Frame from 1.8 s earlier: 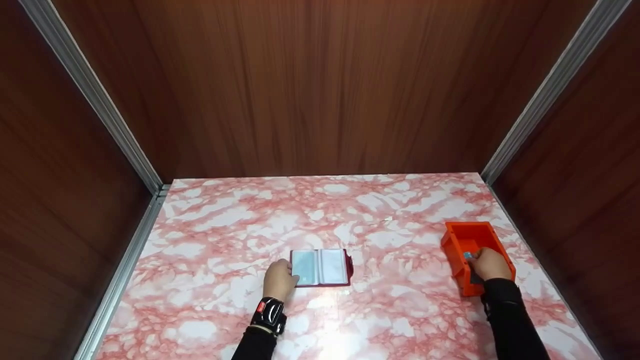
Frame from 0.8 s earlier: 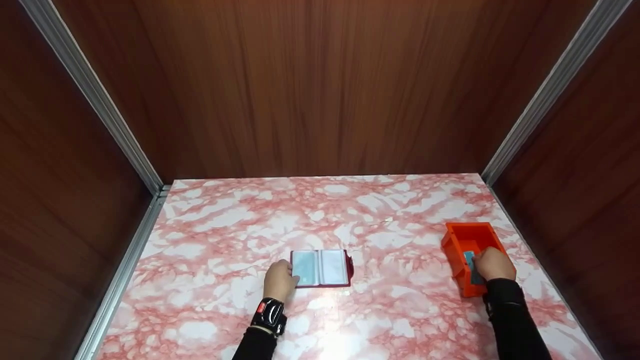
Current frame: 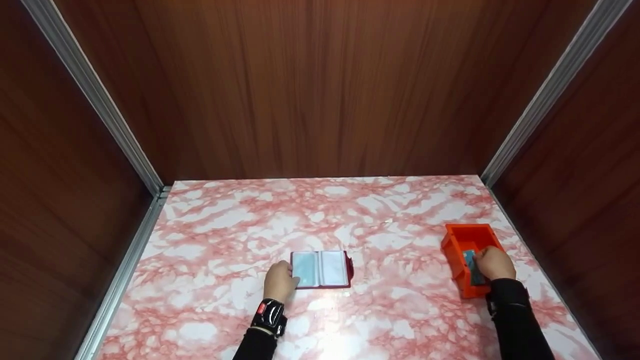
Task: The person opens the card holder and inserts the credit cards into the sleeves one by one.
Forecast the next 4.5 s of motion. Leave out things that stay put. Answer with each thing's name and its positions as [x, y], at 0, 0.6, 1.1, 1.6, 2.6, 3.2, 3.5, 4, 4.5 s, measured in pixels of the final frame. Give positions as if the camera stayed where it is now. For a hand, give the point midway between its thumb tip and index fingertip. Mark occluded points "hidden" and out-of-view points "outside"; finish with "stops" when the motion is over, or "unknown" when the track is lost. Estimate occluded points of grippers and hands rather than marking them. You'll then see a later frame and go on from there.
teal credit card: [474, 263] [481, 250] [471, 230] [444, 221] [378, 232] [352, 241] [342, 247] [331, 258] [325, 265]
right hand: [483, 256] [497, 240] [487, 218] [461, 208] [394, 220] [366, 228] [357, 233] [344, 245] [339, 251]

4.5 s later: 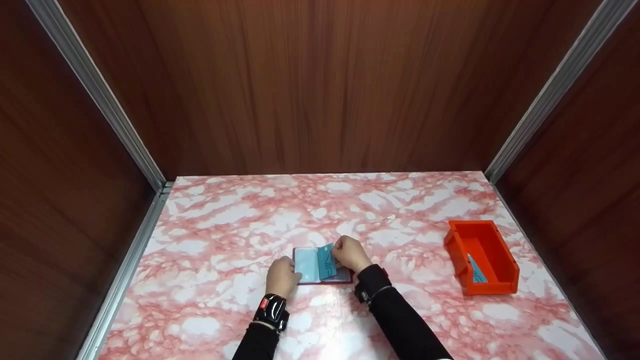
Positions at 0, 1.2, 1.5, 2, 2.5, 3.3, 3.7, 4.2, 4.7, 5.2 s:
teal credit card: [327, 261] [319, 263] [315, 264] [310, 264] stops
right hand: [341, 247] [335, 251] [332, 252] [326, 255] [324, 256] [330, 247] [337, 244] [343, 245] stops

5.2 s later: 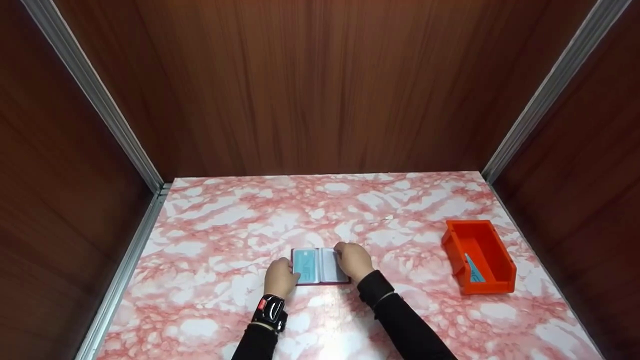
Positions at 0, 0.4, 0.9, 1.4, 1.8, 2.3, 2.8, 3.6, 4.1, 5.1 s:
right hand: [342, 249] [341, 252] [336, 254] [325, 258] [320, 259] [315, 260] [314, 261] [314, 261] [314, 261] [317, 255]

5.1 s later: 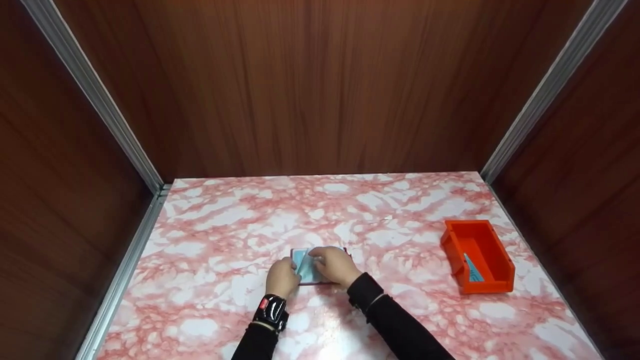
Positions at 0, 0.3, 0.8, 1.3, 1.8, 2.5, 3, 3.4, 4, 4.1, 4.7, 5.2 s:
teal credit card: [473, 270] [473, 270] [473, 270] [473, 270] [473, 270] [473, 270] [473, 270] [473, 270] [468, 258] stops
right hand: [317, 255] [322, 248] [342, 240] [370, 231] [415, 225] [456, 223] [480, 240] [481, 250] [477, 256] stops

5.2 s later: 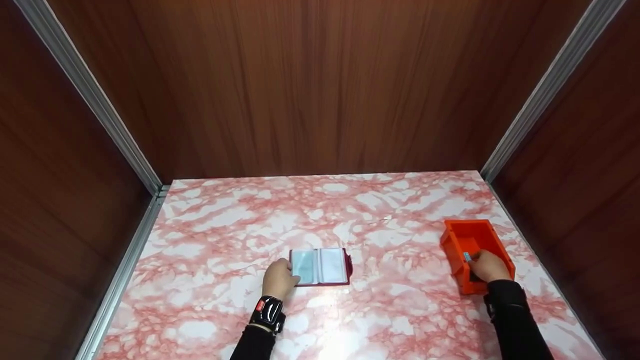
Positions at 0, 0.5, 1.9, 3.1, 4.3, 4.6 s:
teal credit card: [467, 257] [468, 256] [483, 246] [441, 221] [376, 236] [364, 242]
right hand: [477, 257] [475, 253] [498, 236] [457, 212] [390, 227] [377, 232]

